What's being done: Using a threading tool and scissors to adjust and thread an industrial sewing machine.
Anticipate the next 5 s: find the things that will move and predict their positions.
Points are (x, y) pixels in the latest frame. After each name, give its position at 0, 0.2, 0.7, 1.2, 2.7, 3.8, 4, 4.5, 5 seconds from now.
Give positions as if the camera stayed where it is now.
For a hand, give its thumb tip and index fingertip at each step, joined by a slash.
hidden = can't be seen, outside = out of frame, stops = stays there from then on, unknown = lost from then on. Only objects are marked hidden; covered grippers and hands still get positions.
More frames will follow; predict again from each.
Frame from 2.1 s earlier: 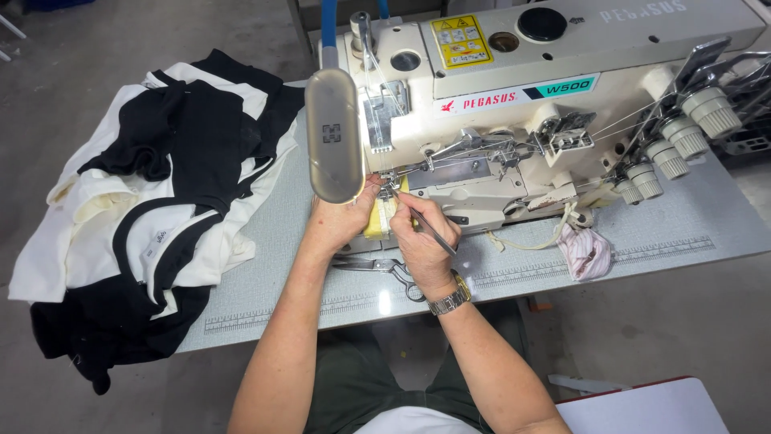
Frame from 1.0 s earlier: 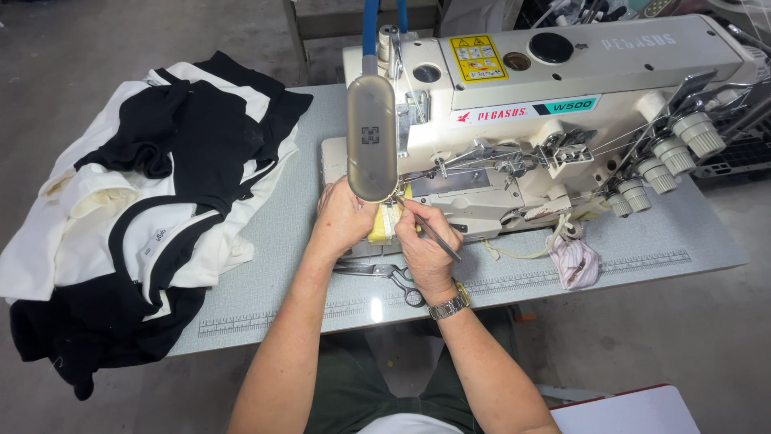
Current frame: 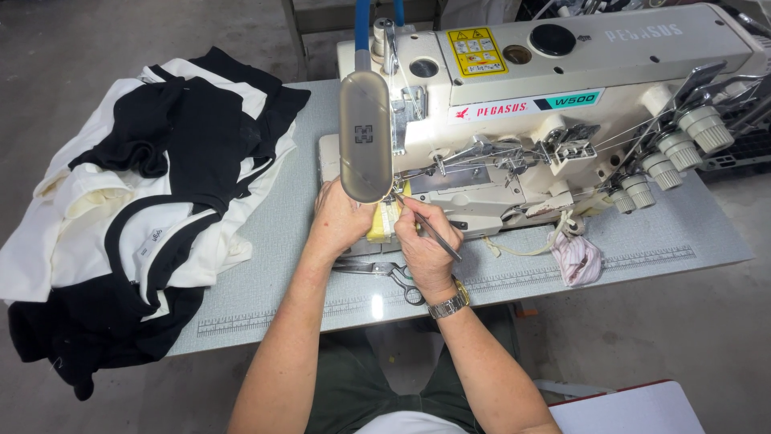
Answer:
metal tweezers: (434, 233) (434, 234) (432, 233) (432, 233) (440, 226) (442, 219) stops
left hand: (369, 197)/(373, 193) (369, 198)/(374, 194) (370, 198)/(373, 195) (373, 195)/(372, 196) (378, 192)/(379, 184) (383, 190)/(383, 189) stops

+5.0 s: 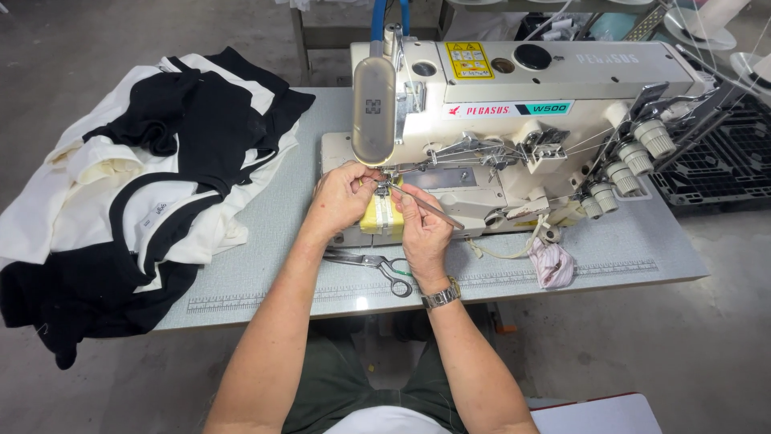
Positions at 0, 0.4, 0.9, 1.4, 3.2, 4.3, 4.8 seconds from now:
metal tweezers: (428, 207) (426, 207) (446, 214) (477, 274) hidden hidden (390, 323)
scissors with green-wrapped handle: (375, 262) (375, 262) (375, 262) (375, 262) (375, 262) (398, 269) (387, 306)
left hand: (372, 187)/(382, 180) (375, 186)/(383, 181) (380, 191)/(377, 180) (378, 213)/(381, 219) (296, 210)/(301, 198) (412, 242)/(409, 241) (402, 222)/(399, 228)
right hand: (403, 195)/(402, 186) (402, 195)/(401, 187) (419, 200)/(416, 192) (449, 269)/(435, 274) unknown

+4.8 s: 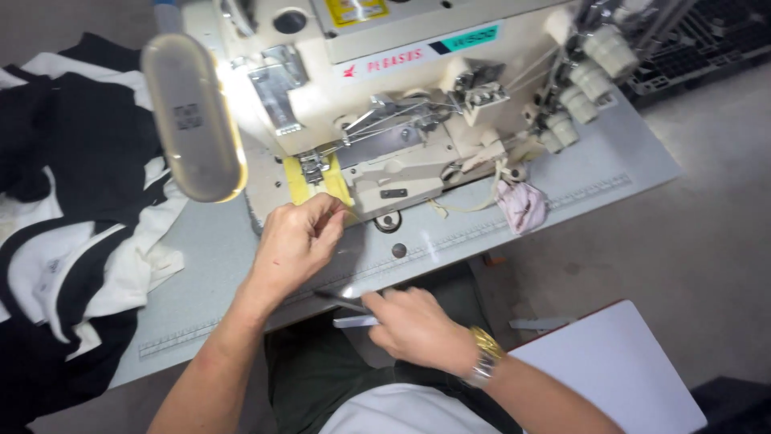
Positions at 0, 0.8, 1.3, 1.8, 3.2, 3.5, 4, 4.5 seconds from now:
metal tweezers: (358, 322) hidden hidden hidden (333, 287) (327, 254) (379, 229) (352, 229)
scissors with green-wrapped handle: (352, 304) (359, 253) (339, 263) (337, 252) (322, 273) (316, 275) stops
left hand: (339, 217)/(338, 224) (331, 205)/(335, 211) (316, 198)/(319, 200) (322, 189)/(327, 187) (308, 200)/(316, 201) (287, 198)/(299, 200) (303, 178)/(314, 174) (296, 172)/(302, 166)
right hand: (378, 323)/(368, 306) (358, 296)/(336, 249) (363, 302)/(320, 263) (323, 309)/(332, 240) (365, 294)/(337, 267) (351, 271)/(351, 264) (340, 216)/(340, 204) (303, 207)/(311, 190)

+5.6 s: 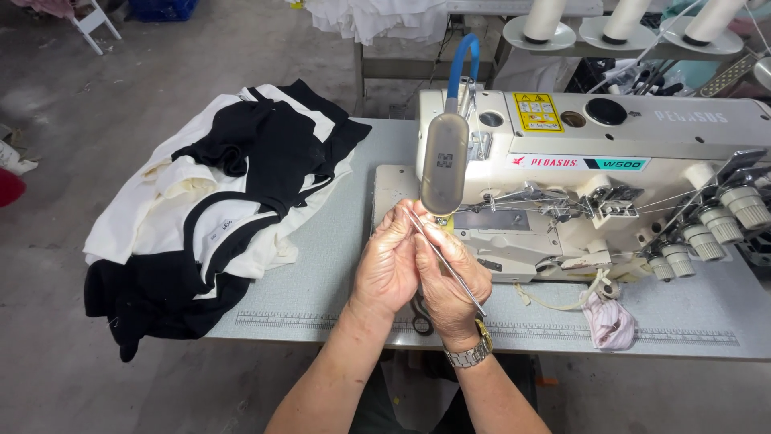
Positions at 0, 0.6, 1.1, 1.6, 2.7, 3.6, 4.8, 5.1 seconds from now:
metal tweezers: (447, 264) (449, 266) (479, 273) (484, 263) (487, 252) (487, 251) (491, 245) (491, 245)
left hand: (404, 208)/(412, 203) (405, 211)/(412, 205) (369, 231)/(369, 216) (425, 226)/(421, 218) (429, 227)/(425, 224) (424, 225)/(428, 219) stops
right hand: (415, 237)/(426, 227) (417, 235)/(423, 226) (447, 249)/(456, 243) (450, 241)/(458, 233) (451, 233)/(455, 226) stops

